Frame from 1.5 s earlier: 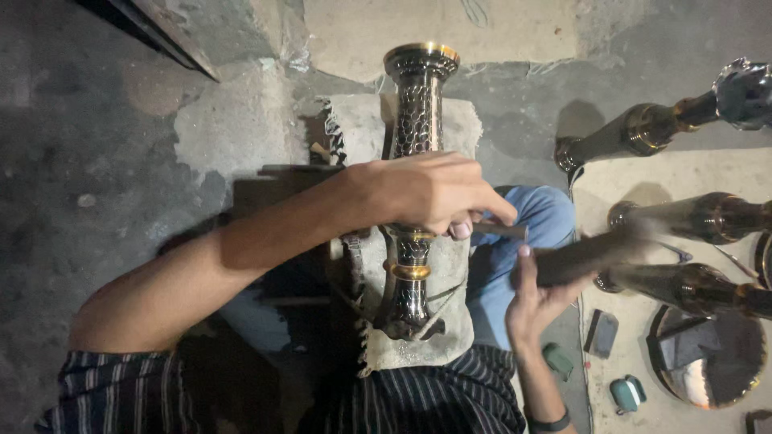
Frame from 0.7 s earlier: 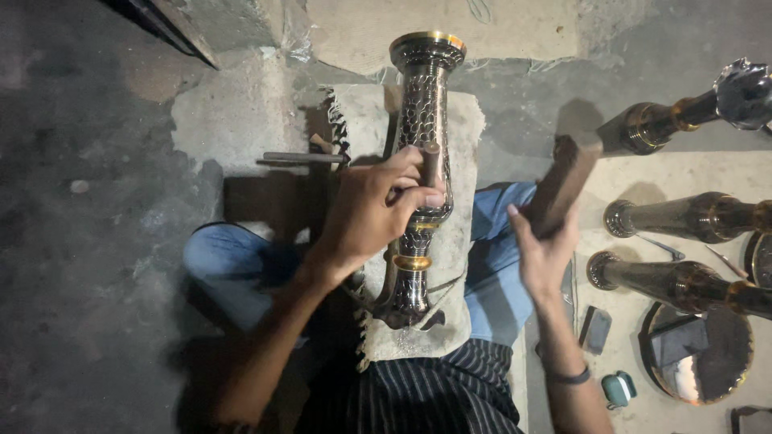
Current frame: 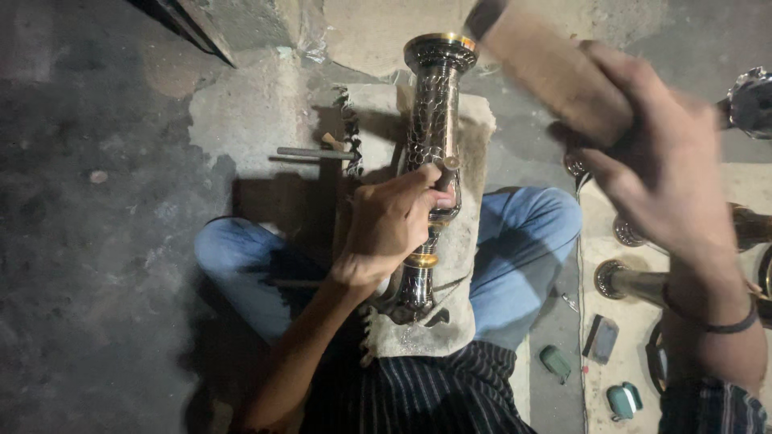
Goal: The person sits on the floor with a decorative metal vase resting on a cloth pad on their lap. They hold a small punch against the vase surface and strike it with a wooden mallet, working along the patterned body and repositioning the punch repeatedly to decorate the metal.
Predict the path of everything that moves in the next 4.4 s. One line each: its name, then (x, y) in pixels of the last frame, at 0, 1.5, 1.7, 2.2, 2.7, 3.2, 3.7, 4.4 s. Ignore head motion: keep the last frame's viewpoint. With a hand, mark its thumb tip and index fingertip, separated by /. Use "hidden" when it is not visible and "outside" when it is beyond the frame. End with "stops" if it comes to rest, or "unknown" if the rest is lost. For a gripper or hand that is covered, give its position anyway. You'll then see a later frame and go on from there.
wooden mallet stick: (557, 78) (565, 261) (551, 231) (636, 174) (652, 118) (517, 152) (478, 156) (537, 201)
small metal punch: (446, 176) (497, 220) (473, 176) (474, 172) (468, 183) (425, 185) (400, 205) (466, 180)
left hand: (439, 194)/(450, 169) (454, 210)/(518, 205) (462, 185)/(490, 170) (456, 189)/(476, 163) (451, 190)/(469, 167) (419, 194)/(429, 194) (414, 207)/(414, 205) (445, 192)/(474, 168)
right hand: (581, 149)/(590, 59) (542, 259)/(572, 232) (525, 256)/(554, 231) (575, 195)/(632, 149) (571, 188)/(577, 151) (573, 158)/(526, 100) (539, 149)/(474, 96) (516, 238)/(531, 218)

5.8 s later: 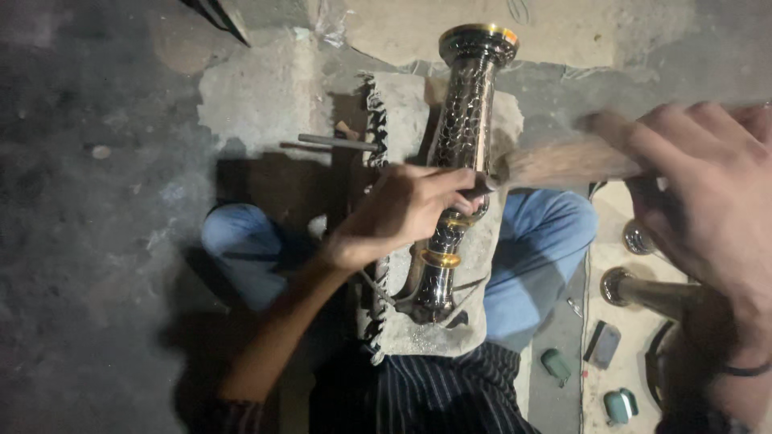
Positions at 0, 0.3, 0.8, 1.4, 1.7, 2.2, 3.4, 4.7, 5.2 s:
wooden mallet stick: (579, 160) (531, 123) (455, 108) (602, 169) (701, 176) (598, 201) (594, 236) (633, 222) (697, 201)
small metal punch: (482, 183) (448, 176) (420, 198) (489, 187) (496, 192) (511, 207) (557, 205) stops
left hand: (462, 203)/(475, 182) (448, 192)/(450, 189) (438, 204)/(438, 200) (474, 199)/(493, 178) (467, 202)/(495, 180) (481, 215)/(518, 201) (527, 219)/(551, 198) (513, 204)/(558, 185) (512, 205)/(552, 190)
right hand: (624, 184)/(603, 112) (590, 141)/(568, 94) (562, 106)/(484, 55) (563, 205)/(591, 166) (629, 188)/(709, 134) (609, 221)/(630, 182) (554, 239)/(562, 240) (611, 241)/(642, 228) (640, 235)/(680, 208)

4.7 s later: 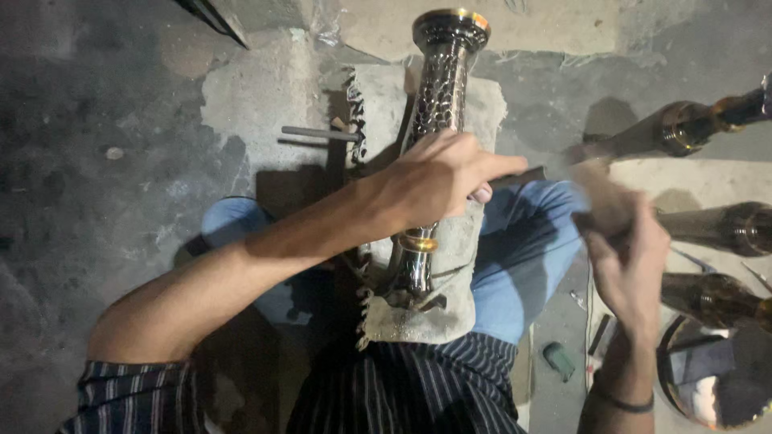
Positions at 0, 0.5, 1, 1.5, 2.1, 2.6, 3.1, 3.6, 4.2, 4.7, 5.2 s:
wooden mallet stick: (603, 199) (661, 172) (621, 223) (594, 223) (575, 218) (665, 164) (674, 153) (584, 227) (614, 225) (597, 193) (595, 117)
small metal punch: (513, 178) (511, 181) (518, 191) (521, 181) (518, 193) (496, 176) (491, 173) (509, 200) (510, 195) (500, 179) (464, 169)
left hand: (475, 183)/(518, 161) (472, 182)/(509, 166) (476, 191)/(525, 179) (483, 188)/(504, 179) (477, 194)/(514, 184) (457, 175)/(499, 162) (468, 181)/(494, 162) (469, 189)/(524, 183) (480, 190)/(508, 190) (469, 185)/(499, 164) (437, 172)/(456, 162)
right hand: (582, 219)/(612, 204) (605, 210)/(645, 180) (567, 236)/(625, 200) (544, 244)/(583, 219) (551, 229)/(587, 202) (600, 187)/(664, 130) (603, 195)/(666, 133) (548, 233)/(594, 199) (559, 238)/(605, 201) (577, 214)/(614, 177) (581, 157)/(580, 94)

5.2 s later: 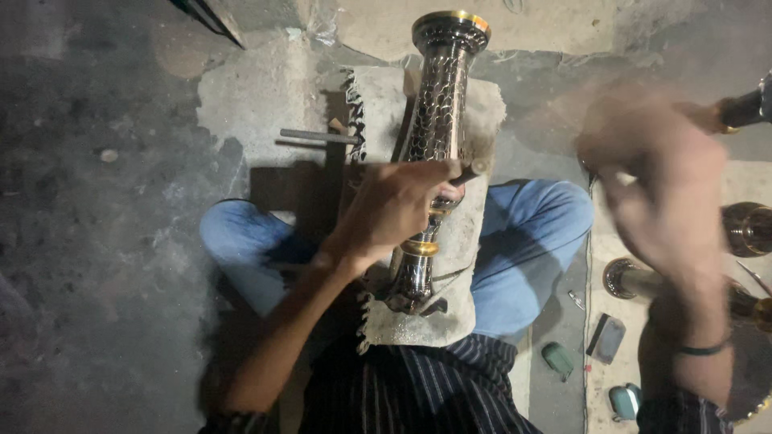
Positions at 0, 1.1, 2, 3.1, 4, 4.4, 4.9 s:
wooden mallet stick: (597, 127) (569, 166) (572, 130) (703, 70) (620, 37) (565, 48) (639, 99)
small metal punch: (466, 175) (470, 154) (500, 151) (477, 161) (452, 151) (469, 143) (499, 142)
left hand: (439, 178)/(458, 168) (476, 169)/(479, 144) (486, 161)/(495, 153) (459, 177)/(473, 157) (451, 169)/(454, 152) (466, 159)/(469, 142) (483, 162)/(483, 154)
right hand: (583, 165)/(584, 104) (537, 194)/(555, 178) (593, 162)/(602, 109) (631, 125)/(646, 75) (600, 108)/(591, 38) (600, 121)/(573, 57) (565, 148)/(610, 96)

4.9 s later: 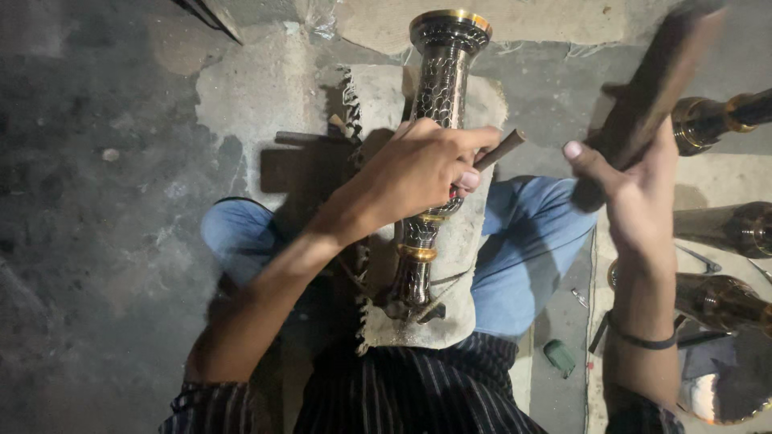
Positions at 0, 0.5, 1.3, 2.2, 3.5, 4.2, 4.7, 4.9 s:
wooden mallet stick: (645, 106) (586, 98) (523, 151) (543, 247) (564, 257) (566, 188) (630, 198) (645, 196)
small metal punch: (497, 152) (461, 161) (433, 181) (350, 185) (374, 163) (486, 170) (500, 183) (496, 184)
left hand: (481, 171)/(480, 163) (450, 173)/(460, 158) (436, 190)/(443, 185) (380, 197)/(376, 196) (394, 186)/(391, 175) (463, 193)/(491, 156) (462, 189)/(503, 165) (468, 189)/(502, 168)
right hand: (567, 156)/(615, 102) (572, 140)/(600, 77) (584, 133)/(538, 84) (583, 272)/(566, 212) (525, 239)/(538, 240) (527, 207)/(546, 186) (596, 212)/(629, 200) (604, 217)/(639, 186)

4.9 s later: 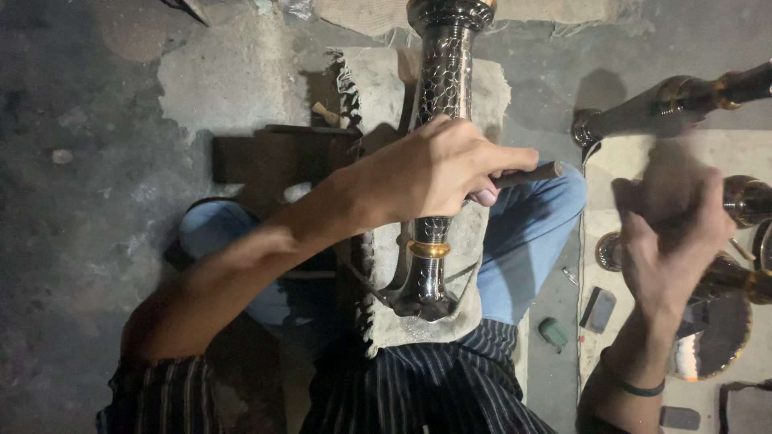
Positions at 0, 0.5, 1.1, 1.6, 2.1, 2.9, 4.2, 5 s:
wooden mallet stick: (669, 181) (620, 187) (615, 204) (654, 211) (591, 172) (608, 146) (587, 218) (551, 149)
small metal punch: (526, 176) (524, 183) (530, 194) (527, 198) (499, 176) (498, 173) (520, 212) (465, 174)
left hand: (494, 182)/(535, 159) (486, 192)/(532, 170) (485, 199)/(543, 176) (486, 201)/(546, 180) (466, 177)/(499, 165) (461, 178)/(492, 167) (469, 197)/(533, 193) (430, 179)/(459, 162)
right hand: (627, 203)/(664, 172) (599, 215)/(627, 176) (565, 227)/(613, 198) (585, 215)/(684, 174) (613, 211)/(612, 138) (604, 209)/(635, 160) (577, 238)/(606, 189) (612, 191)/(582, 117)

